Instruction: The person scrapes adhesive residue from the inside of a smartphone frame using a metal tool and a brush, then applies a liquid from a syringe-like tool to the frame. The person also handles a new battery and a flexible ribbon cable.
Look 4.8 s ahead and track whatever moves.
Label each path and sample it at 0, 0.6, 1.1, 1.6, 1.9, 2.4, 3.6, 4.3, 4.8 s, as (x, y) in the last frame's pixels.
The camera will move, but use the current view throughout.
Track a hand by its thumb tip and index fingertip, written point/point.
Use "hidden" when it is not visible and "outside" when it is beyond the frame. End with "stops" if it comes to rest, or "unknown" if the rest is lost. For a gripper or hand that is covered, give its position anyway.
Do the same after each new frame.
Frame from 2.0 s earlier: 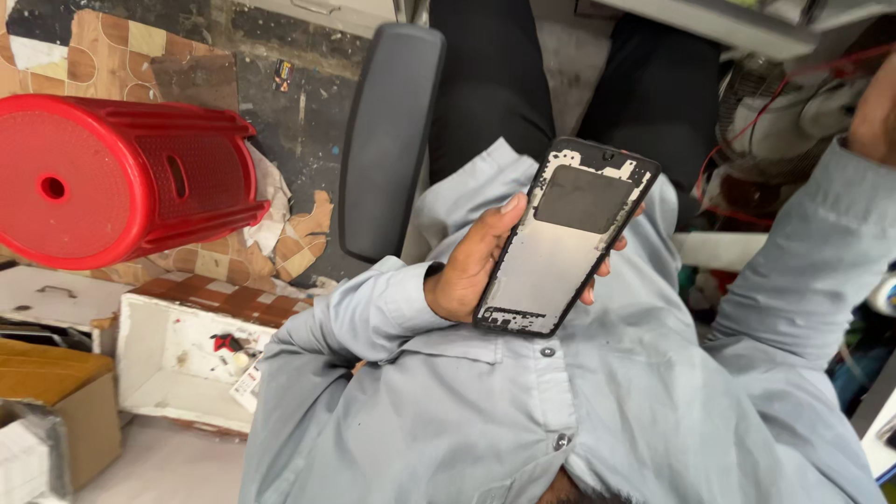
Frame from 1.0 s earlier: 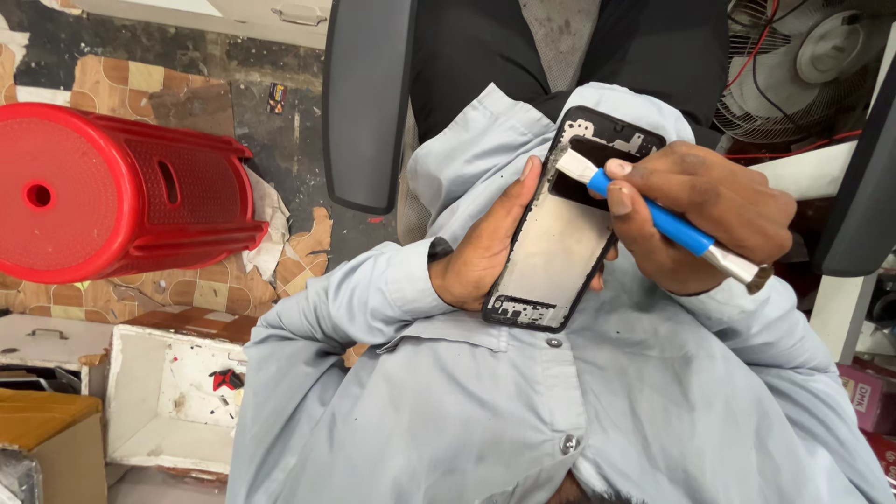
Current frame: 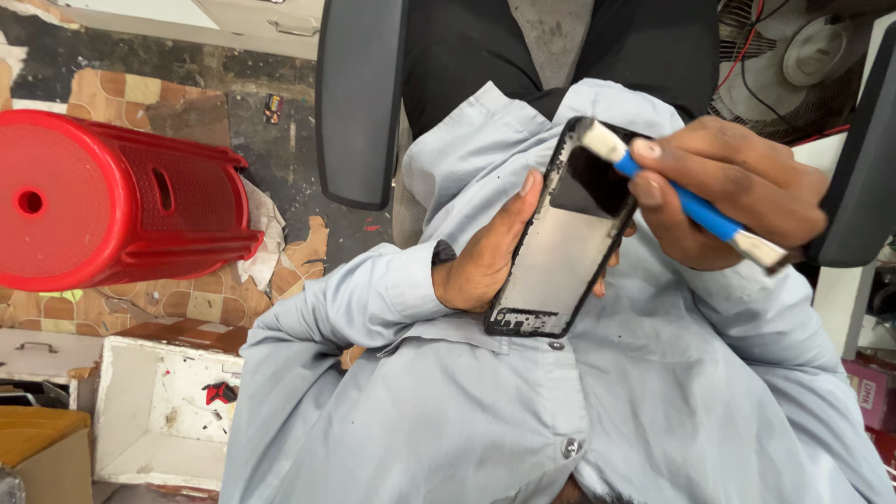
black and silver smartphone frame: (566, 230) (573, 230) (571, 223) (578, 224) (578, 229) (577, 228) (575, 230) (585, 233) (572, 231)
blue double-ended brush: (686, 200) (652, 251) (628, 264) (632, 283) (653, 245) (635, 264) (663, 213) (692, 231) (672, 203)
left hand: (526, 169)/(611, 199) (527, 170)/(604, 216) (527, 165)/(602, 205) (529, 167)/(600, 197) (525, 173)/(602, 215) (526, 173)/(601, 202) (522, 173)/(607, 215) (535, 172)/(622, 217) (532, 173)/(616, 210)
right hand: (638, 160)/(649, 142) (606, 210)/(618, 203) (597, 227)/(599, 221) (591, 247)/(594, 235) (608, 205)/(618, 201) (594, 231)/(603, 222) (632, 173)/(642, 160) (644, 194)/(647, 176) (624, 173)/(639, 160)

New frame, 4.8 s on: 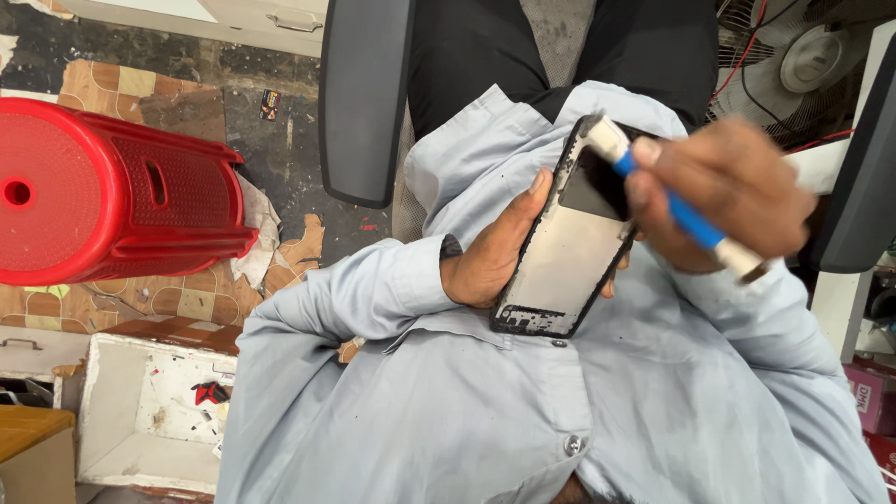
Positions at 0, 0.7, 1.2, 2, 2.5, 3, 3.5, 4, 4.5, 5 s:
black and silver smartphone frame: (574, 230) (584, 228) (582, 224) (618, 203) (606, 139) (615, 144) (618, 140) (615, 144) (617, 156) (620, 230)
blue double-ended brush: (675, 202) (668, 275) (650, 306) (679, 309) (696, 310) (677, 303) (658, 279) (671, 229) (839, 129) outside
left hand: (536, 172)/(617, 209) (531, 164)/(608, 217) (530, 171)/(608, 205) (560, 118)/(677, 170) (534, 76)/(648, 134) (559, 78)/(659, 144) (553, 74)/(658, 130) (561, 76)/(639, 122) (563, 81)/(663, 130) (548, 160)/(662, 201)
right hand: (628, 172)/(643, 159) (641, 248)/(664, 239) (589, 274)/(609, 270) unknown

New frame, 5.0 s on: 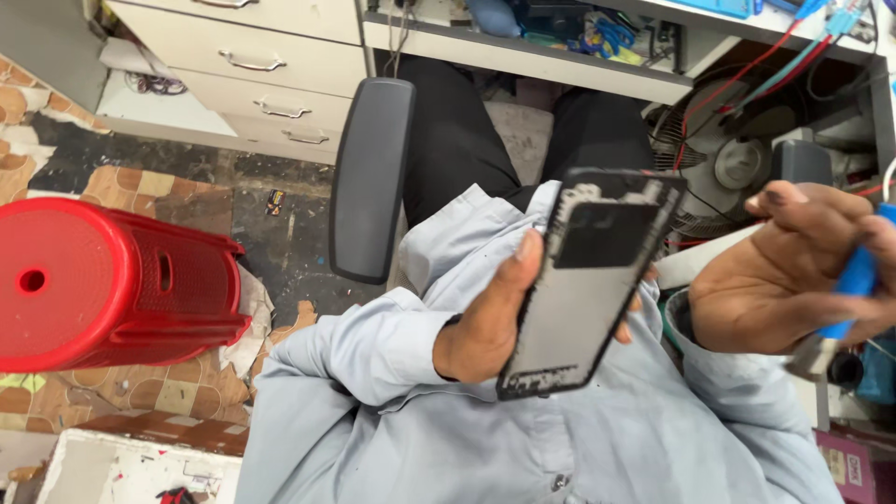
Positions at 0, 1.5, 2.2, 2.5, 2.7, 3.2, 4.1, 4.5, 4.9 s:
black and silver smartphone frame: (588, 287) (509, 288) (510, 281) (512, 283) (513, 282) (515, 282) (508, 281) stops
blue double-ended brush: (858, 273) (724, 280) (595, 314) (583, 290) (605, 288) (587, 298) (568, 282) (601, 312) (664, 262)
left hand: (522, 232)/(620, 263) (413, 260)/(547, 233) (425, 236)/(532, 223) (442, 238)/(533, 226) (436, 232)/(529, 223) (439, 234)/(540, 230) (433, 231)/(521, 218) (429, 228)/(528, 217) (423, 223)/(536, 217)
right hand: (828, 317)/(825, 223) (704, 295)/(690, 225) (568, 288)/(581, 281) (561, 265)/(574, 257) (579, 264)/(591, 254) (560, 268)/(575, 261) (547, 256)/(563, 246) (584, 284)/(596, 276) (651, 244)/(657, 229)

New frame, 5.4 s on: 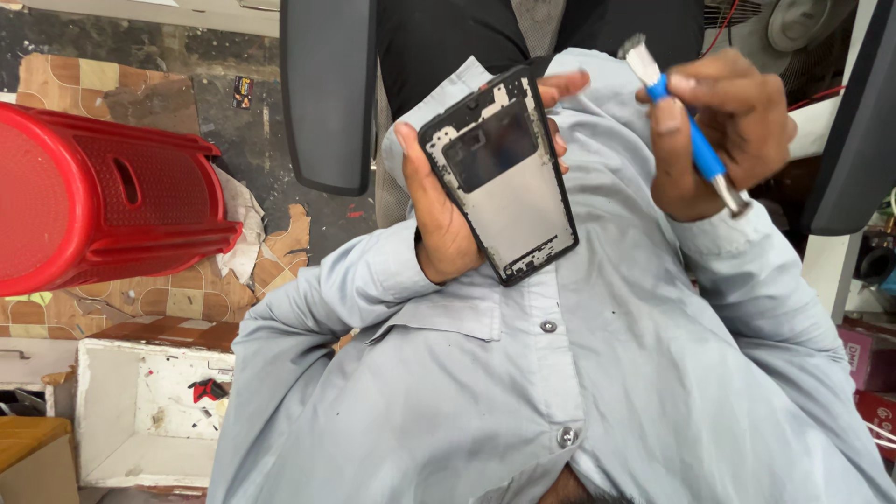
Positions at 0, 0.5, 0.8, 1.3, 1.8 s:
black and silver smartphone frame: (501, 179) (498, 160) (505, 121) (516, 94) (531, 104)
blue double-ended brush: (686, 129) (714, 106) (709, 120) (738, 234) (632, 303)
left hand: (391, 122)/(543, 115) (398, 78)/(536, 81) (392, 26)/(536, 38) (370, 28)/(508, 20) (402, 46)/(521, 53)
right hand: (663, 99)/(677, 87) (701, 83)/(712, 62) (683, 144)/(703, 69) (667, 208)/(675, 172) (552, 282)/(557, 266)

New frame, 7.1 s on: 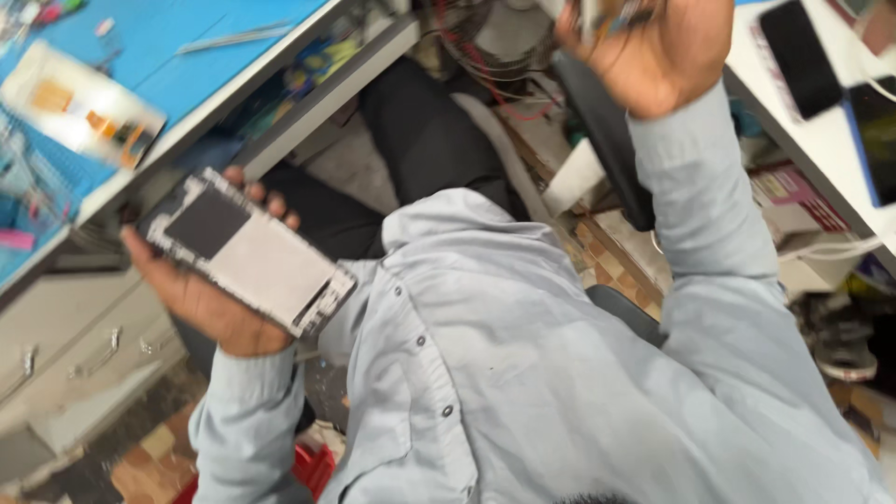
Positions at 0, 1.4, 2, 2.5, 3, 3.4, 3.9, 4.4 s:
black and silver smartphone frame: (245, 255) (284, 332) (290, 314) (289, 334) (354, 267) (345, 262) (335, 270) (335, 270)
replacement phone screen with orange ribbon cable: (616, 14) (452, 227) (447, 233) (499, 195) (438, 342) (432, 397) (464, 391) (429, 407)
left hand: (115, 239)/(237, 186) (182, 383)/(262, 311) (275, 344)/(210, 325) (200, 374)/(271, 306) (258, 248)/(339, 213) (260, 251)/(324, 215) (244, 258)/(318, 227) (238, 262)/(315, 227)
right hand: outside (474, 284)/(451, 199) (467, 289)/(441, 194) (502, 245)/(488, 177) (492, 392)/(413, 312) (477, 423)/(390, 352) (506, 409)/(411, 353) (467, 412)/(396, 358)

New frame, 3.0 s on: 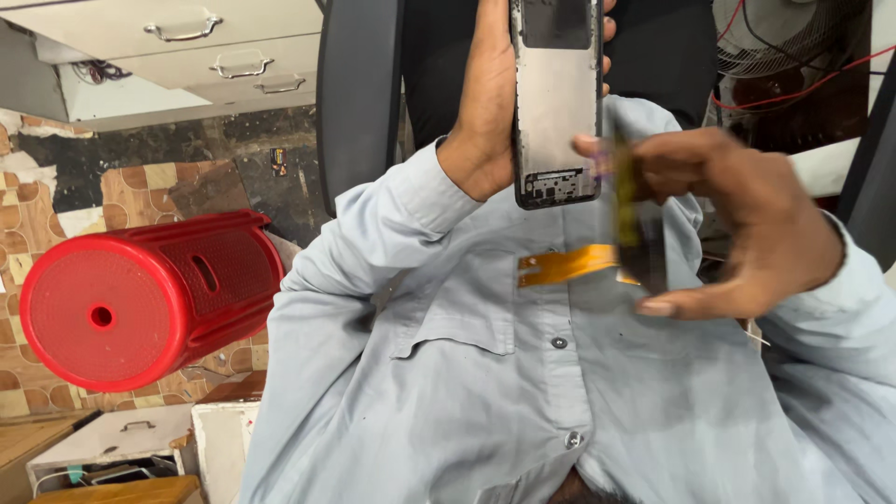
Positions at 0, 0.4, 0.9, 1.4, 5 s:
black and silver smartphone frame: (560, 84) (559, 69) (555, 64) (561, 60) (563, 99)
replacement phone screen with orange ribbon cable: (633, 210) (578, 264) (637, 276) (560, 274) hidden
left hand: outside/(603, 4) outside outside outside (510, 17)/(584, 27)
right hand: (647, 304)/(638, 156) (595, 325)/(579, 182) (653, 329)/(628, 189) (581, 310)/(589, 190) unknown

